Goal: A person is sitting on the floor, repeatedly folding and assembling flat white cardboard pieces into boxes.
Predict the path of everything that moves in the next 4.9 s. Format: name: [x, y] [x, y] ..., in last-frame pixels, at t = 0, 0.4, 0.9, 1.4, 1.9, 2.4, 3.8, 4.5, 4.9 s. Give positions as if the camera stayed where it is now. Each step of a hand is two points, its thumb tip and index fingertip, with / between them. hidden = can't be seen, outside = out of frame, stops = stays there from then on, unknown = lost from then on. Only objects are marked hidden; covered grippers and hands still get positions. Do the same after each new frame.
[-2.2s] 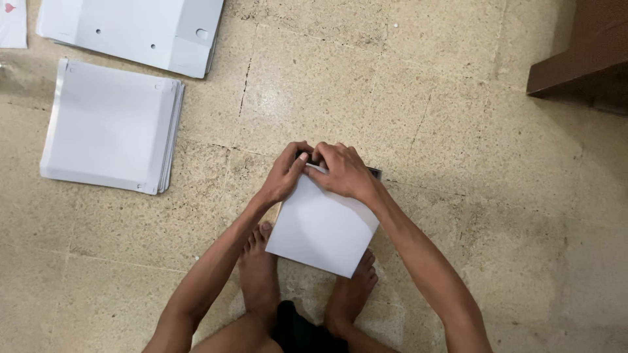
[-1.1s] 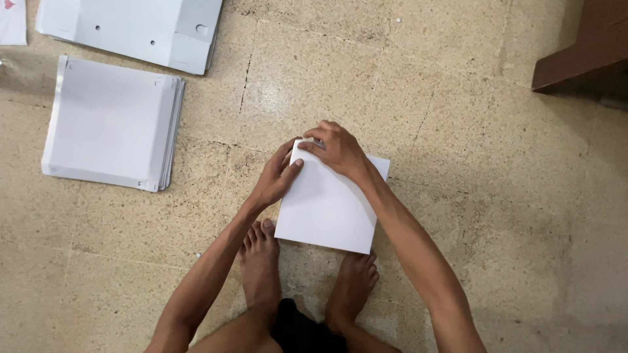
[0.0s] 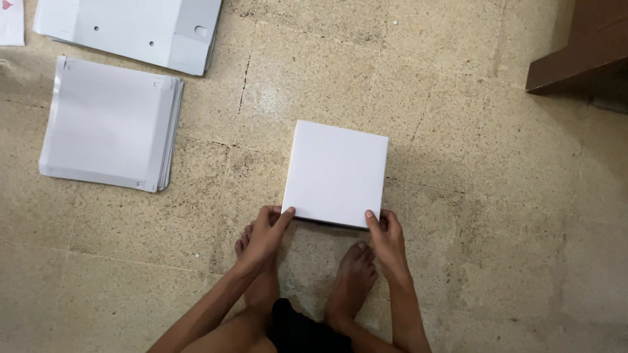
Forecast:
white cardboard box with lid: [336, 176] [338, 170] [338, 161] [338, 161] [340, 158] [347, 153] [332, 215] [348, 225] [346, 224]
left hand: [295, 208]/[284, 211] [292, 198]/[285, 203] [293, 191]/[285, 196] [292, 192]/[282, 193] [294, 189]/[287, 184] [285, 163]/[282, 153] [324, 166]/[327, 157] [346, 169]/[350, 165] [344, 169]/[343, 166]
right hand: [367, 211]/[369, 212] [366, 211]/[367, 215] [368, 209]/[369, 214] [364, 211]/[373, 200] [357, 205]/[374, 190] [380, 153]/[411, 129] [357, 182]/[359, 152] [362, 176]/[349, 158] [355, 166]/[340, 159]

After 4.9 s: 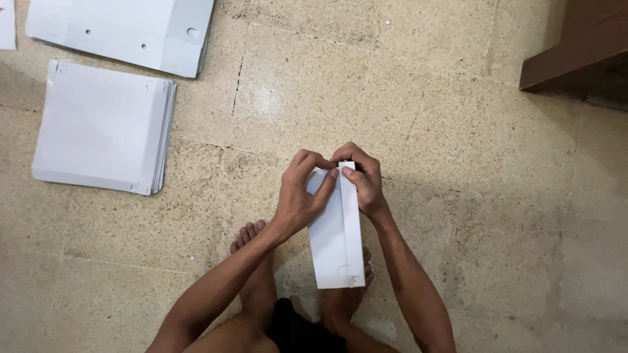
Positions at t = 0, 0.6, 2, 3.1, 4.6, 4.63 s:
white cardboard box with lid: [337, 226] [340, 231] [346, 201] [407, 74] [456, 6] [456, 6]
left hand: [334, 171]/[332, 167] [335, 180]/[334, 177] [313, 165]/[301, 140] [298, 107]/[291, 91] [182, 43]/[173, 27] [179, 41]/[171, 25]
right hand: [344, 168]/[329, 161] [348, 173]/[329, 169] [367, 167]/[386, 149] [359, 106]/[376, 80] [344, 91]/[357, 70] [345, 92]/[357, 71]

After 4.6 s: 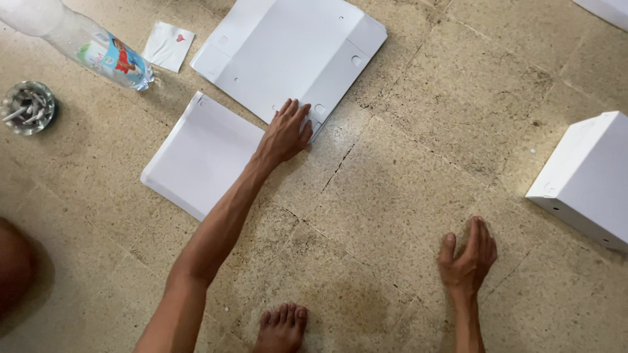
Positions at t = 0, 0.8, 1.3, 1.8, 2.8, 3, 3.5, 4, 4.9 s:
white and grey cardboard box blank with holes: [289, 54] [325, 83] [364, 116] [349, 229] [362, 264] [363, 266] [369, 248] [372, 243] [372, 224]
right hand: [452, 235]/[473, 219] [460, 243]/[475, 228] [471, 262]/[498, 231] [437, 259]/[440, 242] [468, 283]/[462, 272] [450, 279]/[447, 270] [441, 277]/[442, 273] [430, 307]/[423, 304] [408, 313]/[416, 310]

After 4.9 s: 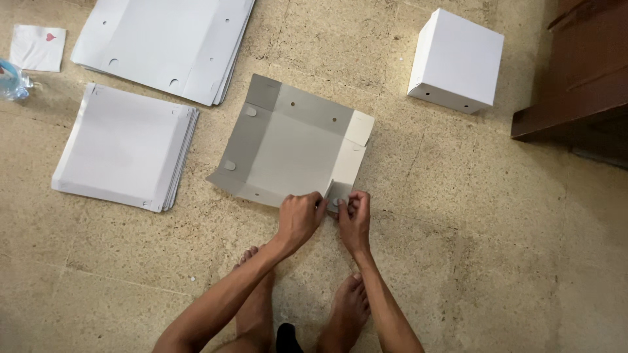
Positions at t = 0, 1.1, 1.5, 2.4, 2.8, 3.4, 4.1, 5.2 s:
white and grey cardboard box blank with holes: [292, 147] [293, 148] [286, 146] [277, 151] [278, 149] [294, 174] [287, 179] [282, 184]
left hand: [324, 203]/[319, 209] [326, 204]/[327, 203] [325, 200]/[327, 198] [320, 200]/[319, 202] [318, 202]/[315, 200] [344, 180]/[339, 179] [342, 158]/[342, 143] [340, 179]/[343, 174]
right hand: [341, 201]/[347, 197] [329, 203]/[336, 202] [327, 202]/[332, 198] [322, 210]/[323, 198] [325, 215]/[325, 199] [354, 178]/[355, 174] [352, 179]/[351, 177] [347, 175]/[345, 184]

